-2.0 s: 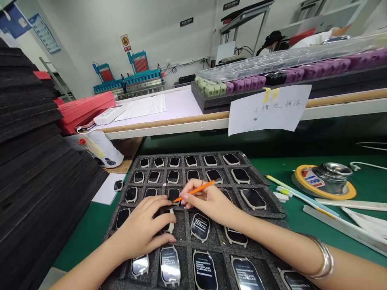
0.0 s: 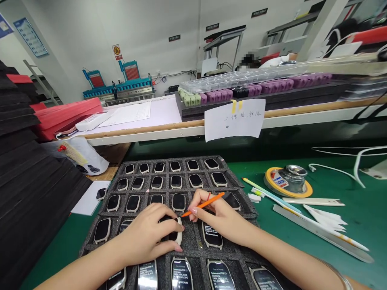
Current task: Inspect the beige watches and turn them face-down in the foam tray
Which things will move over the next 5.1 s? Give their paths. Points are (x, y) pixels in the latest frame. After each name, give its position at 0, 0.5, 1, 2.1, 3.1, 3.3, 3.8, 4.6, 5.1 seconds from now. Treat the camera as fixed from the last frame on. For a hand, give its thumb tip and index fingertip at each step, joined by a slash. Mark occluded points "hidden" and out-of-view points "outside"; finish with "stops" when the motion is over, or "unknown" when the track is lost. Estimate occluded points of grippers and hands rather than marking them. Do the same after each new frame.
orange stick tool: (203, 205) (202, 211) (221, 196) (234, 209) (254, 201) (264, 198) (279, 198) (274, 204) (272, 206)
grey foam tray of watches: (172, 226) (172, 226) (172, 226) (172, 226) (173, 225) (175, 209) (171, 198) (168, 197) (168, 197)
beige smartwatch: (175, 230) (177, 232) (178, 197) stops
beige smartwatch: (212, 234) (212, 234) (212, 234) (206, 235) (202, 196) stops
beige smartwatch: (266, 280) (266, 280) (266, 280) (266, 280) (266, 280) (266, 280) (266, 280) (248, 232) (242, 229)
left hand: (182, 250)/(181, 231) (184, 253)/(178, 221) (205, 250)/(202, 226) (219, 257)/(210, 225) outside outside/(207, 289) (249, 272)/(246, 237) (245, 237)/(247, 224) (244, 239)/(241, 220)
right hand: (187, 207)/(194, 213) (188, 216)/(192, 221) (203, 193)/(205, 199) (218, 212)/(221, 221) (236, 201)/(233, 208) (244, 196)/(240, 203) (267, 191)/(255, 199) (260, 200)/(252, 213) (256, 203)/(250, 216)

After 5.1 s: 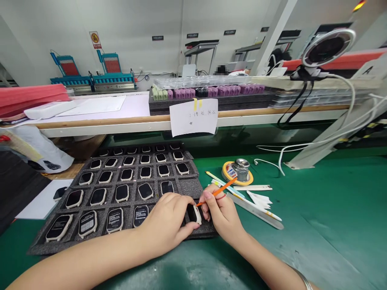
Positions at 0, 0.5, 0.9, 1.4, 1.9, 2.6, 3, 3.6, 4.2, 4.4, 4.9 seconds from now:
orange stick tool: (216, 192) (221, 190) (180, 187) (182, 192) (182, 192) (172, 199) (152, 193) (151, 195) (146, 199) (124, 200) (119, 203)
beige smartwatch: hidden (163, 221) (163, 217) (164, 217) (165, 217) (172, 216) stops
beige smartwatch: (115, 220) (115, 220) (115, 220) (115, 220) (115, 220) hidden hidden hidden (108, 228) (107, 223) (109, 225)
left hand: (195, 223)/(195, 207) (173, 228)/(172, 213) (167, 225)/(169, 219) (167, 228)/(164, 208) (168, 229)/(164, 209) (141, 232)/(143, 219) (139, 231)/(139, 218) (137, 227)/(135, 210) (110, 234)/(113, 221) (108, 234)/(111, 227) (111, 235)/(107, 216)
right hand: (205, 190)/(202, 202) (204, 187)/(202, 200) (171, 186)/(171, 198) (169, 193)/(169, 205) (170, 192)/(171, 204) (156, 200)/(155, 213) (138, 193)/(140, 205) (136, 197)/(141, 209) (129, 199)/(130, 208) (107, 202)/(108, 212) (104, 204)/(109, 216)

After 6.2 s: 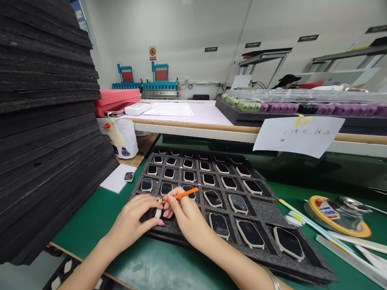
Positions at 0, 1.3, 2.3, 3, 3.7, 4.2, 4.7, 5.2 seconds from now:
orange stick tool: (180, 196) (164, 194) (157, 201) (232, 230) (333, 272) stops
beige smartwatch: (288, 243) (288, 243) (288, 243) (288, 243) (289, 238) (274, 227) (252, 228) (254, 197)
beige smartwatch: (250, 234) (250, 234) (250, 234) (250, 234) (250, 234) (250, 234) (244, 230) (243, 194)
beige smartwatch: (219, 226) (219, 226) (219, 226) (219, 226) (219, 226) (219, 226) (225, 233) (215, 198)
beige smartwatch: hidden (190, 217) (190, 217) (190, 217) (191, 216) (212, 215) (229, 226) (216, 191)
beige smartwatch: (157, 210) hidden hidden (166, 209) stops
left hand: (162, 219)/(161, 207) (135, 208)/(141, 207) (136, 205)/(135, 195) (135, 200)/(134, 192) (191, 216)/(190, 208) (228, 225)/(212, 225) (247, 237)/(233, 221) (238, 192)/(226, 194)
right hand: (168, 193)/(165, 201) (148, 192)/(147, 193) (146, 199)/(142, 204) (244, 231)/(229, 222) (304, 244)/(290, 229) (296, 247)/(271, 224) (265, 245)/(243, 221) (255, 209)/(249, 181)

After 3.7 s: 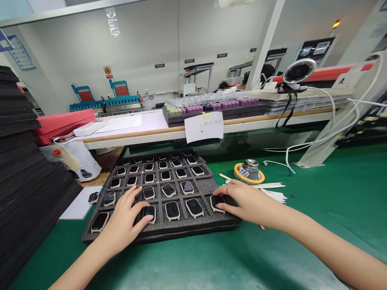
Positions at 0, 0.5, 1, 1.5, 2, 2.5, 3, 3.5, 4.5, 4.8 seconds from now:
beige smartwatch: (219, 203) (207, 199) (196, 205) (185, 181) hidden hidden hidden hidden hidden hidden
beige smartwatch: (194, 208) (194, 208) (191, 209) (178, 181) hidden hidden hidden hidden hidden hidden
beige smartwatch: (172, 211) (172, 211) (177, 217) (159, 192) hidden hidden hidden hidden hidden hidden
beige smartwatch: (149, 214) (159, 206) (175, 210) (154, 185) hidden hidden hidden hidden hidden hidden
stack of four beige smartwatches: hidden hidden hidden hidden (171, 195) (178, 198) (178, 201) (176, 201) (180, 198) (179, 199)
left hand: (146, 214)/(148, 208) (168, 209)/(161, 214) (184, 213)/(179, 205) (167, 181)/(162, 185) (171, 180)/(176, 188) (170, 182)/(179, 190) (190, 211)/(182, 197) (191, 213)/(185, 194) (189, 212)/(176, 179) (190, 214)/(184, 195)
right hand: (221, 203)/(216, 196) (214, 207)/(201, 196) (199, 214)/(186, 202) (182, 189)/(175, 170) (170, 206)/(161, 181) (172, 211)/(167, 173) (172, 215)/(168, 174) (171, 212)/(167, 177) (171, 213)/(174, 167) (173, 215)/(174, 170)

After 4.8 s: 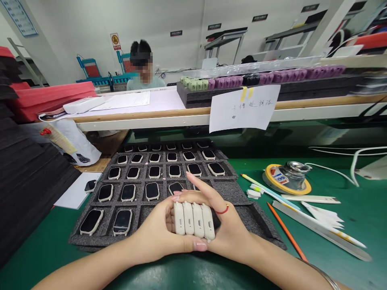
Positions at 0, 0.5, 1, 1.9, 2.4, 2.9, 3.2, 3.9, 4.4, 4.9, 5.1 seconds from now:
stack of four beige smartwatches: (193, 220) (194, 222) (189, 224) (184, 232) (190, 230) (176, 216) (179, 216) (195, 215) (198, 211) stops
left hand: (210, 250)/(199, 209) (195, 223)/(196, 205) (202, 230)/(195, 202) (204, 250)/(196, 216) (204, 257)/(198, 203) (183, 208)/(189, 200) (187, 202)/(187, 199) (185, 206)/(196, 200) (187, 229)/(197, 197) (193, 224)/(199, 199) (192, 230)/(199, 199)
right hand: (181, 243)/(189, 175) (183, 233)/(187, 177) (179, 235)/(182, 181) (208, 191)/(182, 174) (173, 256)/(176, 178) (184, 232)/(178, 188) (181, 232)/(171, 183) (180, 229)/(186, 173) (183, 225)/(189, 171) stops

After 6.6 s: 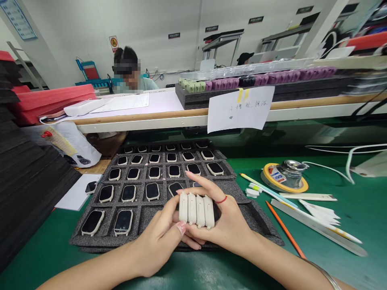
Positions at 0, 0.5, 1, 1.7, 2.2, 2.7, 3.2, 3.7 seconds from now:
stack of four beige smartwatches: (197, 210) (196, 211) (196, 212) (174, 215) (174, 218) (176, 220) (175, 218) (176, 222)
clear protective film: hidden hidden hidden (183, 211) (184, 186) (177, 189) (176, 189) (201, 209)
left hand: (191, 218)/(192, 197) (197, 226)/(196, 199) (205, 240)/(195, 197) (174, 197)/(183, 201) (169, 203)/(186, 202) (168, 200)/(188, 203) (168, 198)/(188, 201) (169, 203)/(188, 204)
right hand: (185, 223)/(186, 174) (185, 223)/(186, 173) (181, 226)/(187, 173) (187, 220)/(191, 223) (195, 227)/(199, 195) (184, 237)/(182, 203) (182, 240)/(180, 201) (216, 215)/(206, 214)

